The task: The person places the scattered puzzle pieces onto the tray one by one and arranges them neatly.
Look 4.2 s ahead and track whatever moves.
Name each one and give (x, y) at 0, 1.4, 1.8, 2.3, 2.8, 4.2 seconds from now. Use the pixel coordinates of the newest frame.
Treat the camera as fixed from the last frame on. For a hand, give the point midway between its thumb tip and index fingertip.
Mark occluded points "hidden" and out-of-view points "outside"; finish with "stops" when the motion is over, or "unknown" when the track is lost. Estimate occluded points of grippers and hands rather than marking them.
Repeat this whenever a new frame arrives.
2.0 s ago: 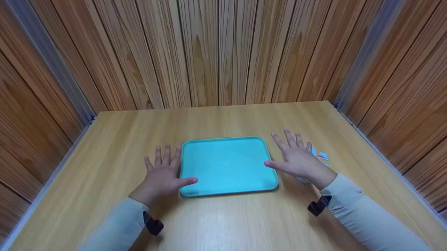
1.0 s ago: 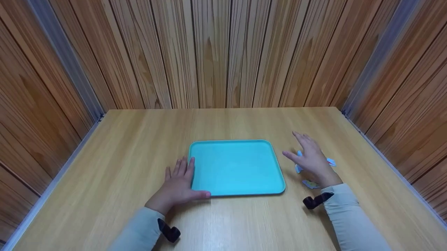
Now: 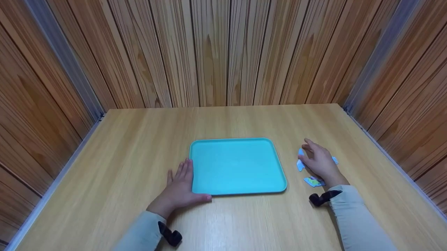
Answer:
small blue triangular puzzle piece: (301, 152) (299, 152) (286, 149) (269, 149) (253, 145) (210, 153)
right hand: (305, 147) (305, 147) (293, 142) (274, 140) (257, 137) (215, 146)

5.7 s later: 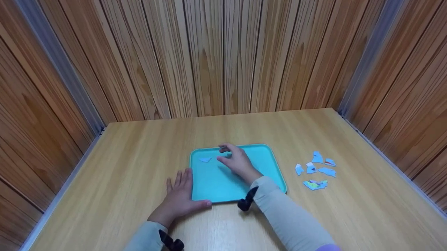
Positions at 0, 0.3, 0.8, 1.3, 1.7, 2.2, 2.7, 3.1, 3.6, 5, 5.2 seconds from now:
blue puzzle piece with white tip: (299, 169) (299, 169) (299, 169) (299, 169) (299, 169) (299, 169) (299, 169) (299, 167) (296, 168) (286, 164) (281, 162)
right hand: (222, 152) (240, 152) (271, 151) (295, 151) (308, 152) (304, 160) (301, 169) (300, 169) (298, 169) (290, 159) (285, 159)

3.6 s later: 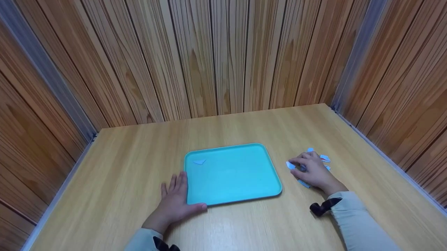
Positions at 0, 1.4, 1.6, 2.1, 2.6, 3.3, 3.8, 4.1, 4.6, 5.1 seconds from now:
blue puzzle piece with white tip: (291, 166) (280, 162) (275, 161) (263, 160) (253, 157) (240, 158) (232, 161) (227, 163) (220, 165) (216, 165)
right hand: (293, 166) (285, 157) (280, 157) (266, 160) (257, 157) (243, 157) (235, 160) (230, 162) (224, 163) (220, 163)

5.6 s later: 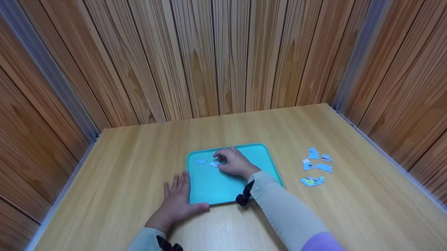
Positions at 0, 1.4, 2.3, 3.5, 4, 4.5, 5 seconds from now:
long blue puzzle piece: (324, 167) (324, 167) (324, 167) (324, 167) (321, 167) (311, 162) (294, 161)
right hand: (220, 162) (223, 157) (289, 151) (326, 168) (325, 167) (316, 163) (298, 161)

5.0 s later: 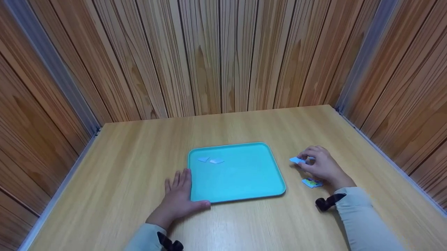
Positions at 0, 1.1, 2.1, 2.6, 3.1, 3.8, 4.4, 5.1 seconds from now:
long blue puzzle piece: (298, 161) (267, 158) (244, 159) (236, 161) (227, 163) (217, 169) (212, 172) (212, 172)
right hand: (301, 162) (271, 160) (248, 160) (239, 162) (230, 165) (221, 170) (215, 172) (215, 172)

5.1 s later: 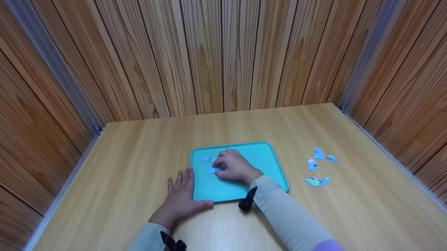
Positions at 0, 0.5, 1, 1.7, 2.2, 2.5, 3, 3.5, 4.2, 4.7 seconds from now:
long blue puzzle piece: (214, 171) (232, 166) (238, 160) (236, 157) stops
right hand: (217, 171) (234, 166) (241, 160) (239, 156) (239, 155) (239, 156) (244, 151) (275, 147) (328, 153) (332, 156)

